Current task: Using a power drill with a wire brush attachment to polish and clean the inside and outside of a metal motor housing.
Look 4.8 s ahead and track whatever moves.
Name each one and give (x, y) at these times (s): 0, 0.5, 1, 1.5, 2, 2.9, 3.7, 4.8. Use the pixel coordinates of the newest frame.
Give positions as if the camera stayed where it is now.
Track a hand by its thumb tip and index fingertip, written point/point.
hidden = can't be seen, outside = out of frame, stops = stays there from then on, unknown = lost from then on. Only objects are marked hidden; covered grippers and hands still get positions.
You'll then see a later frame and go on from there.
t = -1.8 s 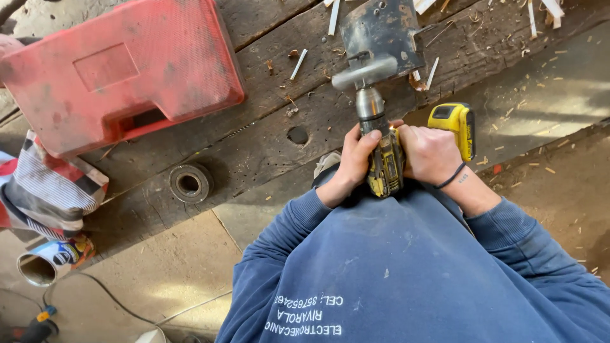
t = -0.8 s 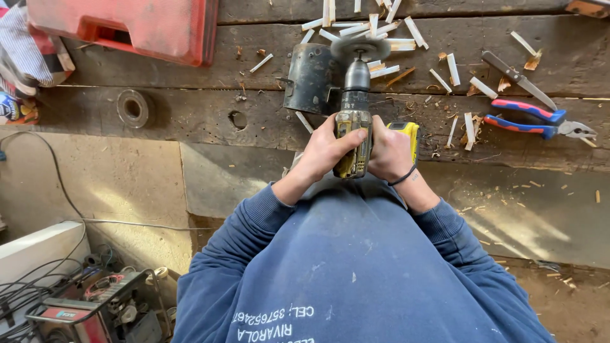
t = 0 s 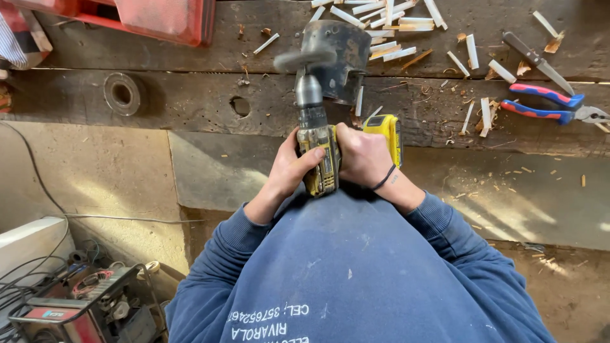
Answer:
yellow cordless drill: (316, 148) (292, 145) (293, 142) (296, 138) (299, 136) (304, 104) (300, 101) (357, 161)
wire brush wheel: (305, 60) (282, 71) (291, 67) (294, 58) (292, 65) (295, 20) (291, 15) (340, 65)
left hand: (320, 151)/(319, 127) (289, 143)/(300, 132) (288, 142)/(301, 127) (291, 135)/(305, 124) (293, 129)/(308, 123) (295, 100)/(311, 94) (292, 95)/(309, 90) (292, 100)/(303, 100)
right hand: (328, 152)/(340, 142) (301, 158)/(307, 132) (298, 154)/(309, 136) (301, 147)/(309, 128) (310, 146)/(317, 129) (312, 117)/(319, 99) (307, 117)/(314, 97) (347, 156)/(353, 144)

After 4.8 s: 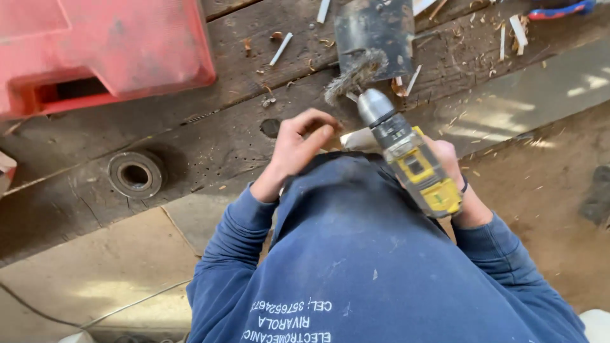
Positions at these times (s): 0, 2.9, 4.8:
yellow cordless drill: (410, 160) (388, 135) (384, 137)
wire brush wheel: (356, 77) hidden (381, 74)
dark cylindrical metal motor housing: (376, 36) hidden (396, 54)
right hand: (399, 160)/(396, 146) (392, 129)/(397, 120) (377, 135)/(381, 126)

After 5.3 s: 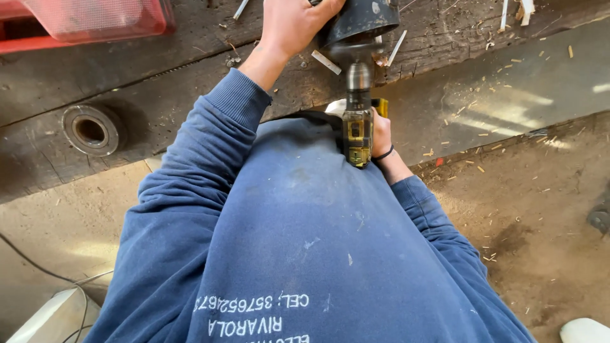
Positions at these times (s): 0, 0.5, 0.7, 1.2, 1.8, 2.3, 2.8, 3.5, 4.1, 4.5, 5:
yellow cordless drill: (358, 126) (378, 134) (411, 130) (512, 105) (528, 79) (522, 79) (579, 19) outside (391, 153) (303, 176) (279, 160)
wire brush wheel: (357, 50) (389, 58) (440, 46) (555, 6) outside outside outside outside (290, 99) (227, 123) (196, 130)
dark cylindrical metal motor housing: (365, 13) (366, 10) (367, 8) (384, 54) (363, 108) (379, 98) (377, 98) (371, 64) (343, 23) stops
right hand: (352, 120)/(355, 111) (375, 124)/(381, 117) (398, 123)/(406, 118) (462, 113)/(490, 87) (473, 105)/(482, 69) (466, 99)/(477, 59) (505, 49)/outside (535, 27)/outside (379, 154)/(382, 125) (306, 172)/(307, 156) (300, 159)/(291, 137)

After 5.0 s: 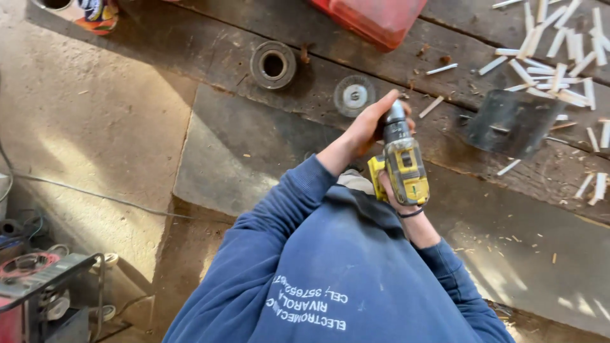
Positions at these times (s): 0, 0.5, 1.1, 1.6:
yellow cordless drill: (403, 160) (479, 156) (521, 20) (468, 32)
left hand: (391, 94)/(405, 111) (361, 128)/(357, 120) (269, 200)/(272, 200) (206, 163)/(209, 162)
right hand: (381, 174)/(389, 155) (442, 165)/(455, 144) (483, 27)/(493, 17) (389, 77)/(406, 66)

